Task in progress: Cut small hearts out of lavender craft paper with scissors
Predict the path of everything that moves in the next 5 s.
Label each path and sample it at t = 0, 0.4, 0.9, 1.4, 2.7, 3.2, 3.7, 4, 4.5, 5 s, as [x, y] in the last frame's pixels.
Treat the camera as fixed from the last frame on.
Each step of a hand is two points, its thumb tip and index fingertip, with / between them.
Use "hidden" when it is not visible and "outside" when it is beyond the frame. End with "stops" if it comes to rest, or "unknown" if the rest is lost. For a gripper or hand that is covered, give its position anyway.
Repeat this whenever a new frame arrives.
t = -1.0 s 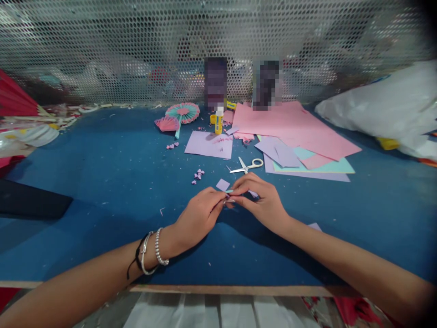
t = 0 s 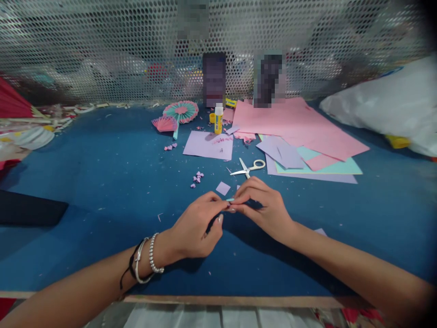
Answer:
small folded lavender paper piece: [229, 204] [228, 211] [229, 222] [232, 227] [230, 209] [230, 211] [230, 210] [231, 212] [230, 205] [229, 202]
left hand: [225, 217]/[235, 213] [228, 209]/[229, 227] [228, 220]/[226, 234] [230, 224]/[230, 243] [226, 206]/[234, 223] [228, 210]/[231, 219] [226, 213]/[231, 220] [228, 216]/[236, 219] [225, 212]/[235, 216] [226, 209]/[233, 213]
right hand: [233, 205]/[234, 207] [230, 216]/[236, 211] [228, 235]/[232, 239] [233, 230]/[236, 250] [234, 210]/[233, 212] [232, 212]/[231, 206] [233, 209]/[235, 211] [233, 207]/[234, 210] [237, 200]/[232, 206] [236, 200]/[230, 202]

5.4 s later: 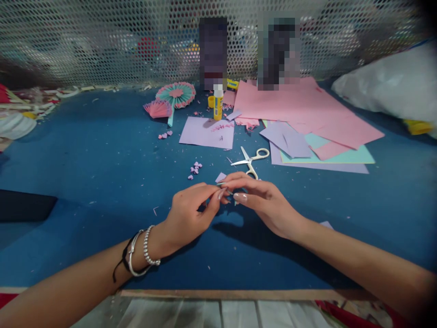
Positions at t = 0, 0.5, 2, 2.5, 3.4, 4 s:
white-handled scissors: [249, 160] [249, 160] [250, 162] [249, 165] [252, 166] [248, 195]
small folded lavender paper piece: [225, 190] [230, 191] [221, 186] [215, 171] [207, 171] [211, 152]
left hand: [220, 195]/[225, 200] [227, 197]/[233, 206] [220, 186]/[223, 186] [210, 173]/[219, 171] [206, 175]/[214, 172] [210, 154]/[221, 153]
right hand: [237, 198]/[227, 190] [237, 193]/[235, 200] [253, 167]/[259, 151] [260, 170]/[254, 159] [270, 167]/[253, 162] [245, 215]/[238, 206]

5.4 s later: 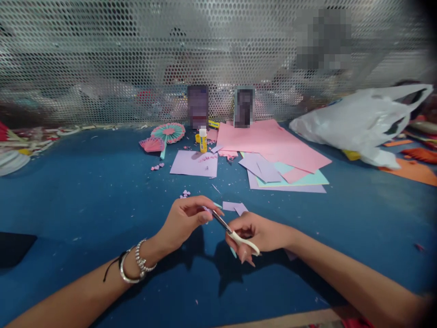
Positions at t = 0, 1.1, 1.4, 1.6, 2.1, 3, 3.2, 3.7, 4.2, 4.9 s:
small folded lavender paper piece: [208, 210] [219, 223] [220, 223] [219, 222] [220, 221] stops
left hand: [212, 215]/[217, 211] [227, 230]/[227, 226] [227, 229]/[227, 225] [228, 228]/[227, 224] [226, 226]/[227, 223] [226, 223]/[226, 220] [226, 223]/[227, 221] [225, 223]/[227, 222] [223, 219]/[229, 224] [220, 217]/[219, 232]
right hand: [239, 262]/[239, 253] [231, 261]/[241, 258] [230, 254]/[241, 257] [231, 252]/[241, 254] [236, 251]/[244, 252] [231, 247]/[243, 253] [231, 248]/[244, 253] [229, 249]/[243, 254] [227, 247]/[244, 257] [228, 243]/[234, 250]

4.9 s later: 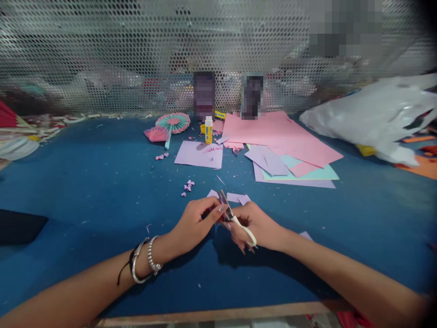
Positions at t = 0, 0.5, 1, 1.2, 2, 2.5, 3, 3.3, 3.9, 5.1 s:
white-handled scissors: [235, 220] [234, 218] [235, 218] [234, 218] [234, 227] [238, 220] [244, 231] [243, 233] [241, 229] [236, 233]
small folded lavender paper piece: [224, 208] [222, 204] [221, 201] [220, 200] [215, 202] [215, 205] [217, 220] [218, 223] [219, 222] [215, 216]
left hand: [224, 207]/[223, 221] [222, 204]/[221, 220] [222, 202]/[219, 219] [219, 200]/[217, 216] [213, 203]/[209, 221] [212, 205]/[211, 221] [213, 221]/[208, 234] [216, 224]/[209, 237] [216, 224]/[209, 238] [213, 216]/[213, 229]
right hand: [231, 233]/[237, 239] [230, 231]/[238, 238] [226, 233]/[239, 239] [226, 233]/[239, 239] [224, 237]/[242, 248] [228, 230]/[246, 241] [237, 238]/[246, 237] [237, 236]/[247, 236] [237, 229]/[245, 231] [229, 241]/[239, 242]

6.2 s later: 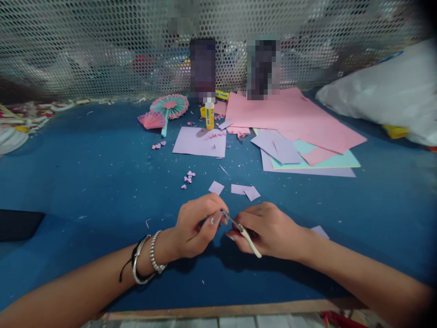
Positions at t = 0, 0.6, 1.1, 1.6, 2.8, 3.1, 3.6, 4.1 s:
small folded lavender paper piece: [223, 213] [221, 202] [222, 202] [223, 207] [225, 214] [225, 213] [225, 207] [224, 204]
left hand: [219, 215]/[227, 227] [216, 206]/[224, 218] [217, 206]/[224, 216] [219, 211]/[225, 224] [220, 217]/[227, 230] [220, 216]/[228, 227] [221, 212]/[228, 225] [220, 208]/[228, 222]
right hand: [232, 234]/[243, 237] [229, 228]/[242, 233] [230, 233]/[242, 236] [232, 233]/[245, 236] [239, 236]/[249, 246] stops

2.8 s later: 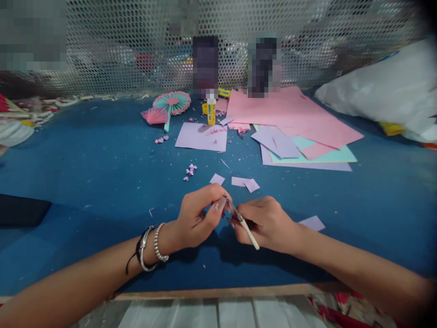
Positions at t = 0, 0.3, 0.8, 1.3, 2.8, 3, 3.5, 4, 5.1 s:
white-handled scissors: [242, 221] [242, 222] [241, 220] [240, 218] [245, 211] stops
small folded lavender paper piece: [226, 200] [226, 198] [226, 193] [225, 191] [223, 205] [223, 205] [223, 205] [223, 202] [222, 201]
left hand: [222, 202]/[228, 213] [221, 201]/[229, 211] [222, 198]/[229, 210] [222, 194]/[228, 207] [216, 207]/[214, 216] [215, 207]/[214, 216] [214, 208]/[212, 217] [215, 207]/[215, 216] [217, 205]/[216, 215]
right hand: [238, 223]/[249, 232] [237, 223]/[247, 232] [234, 221]/[249, 231] [236, 220]/[247, 229] [249, 208]/[254, 210] stops

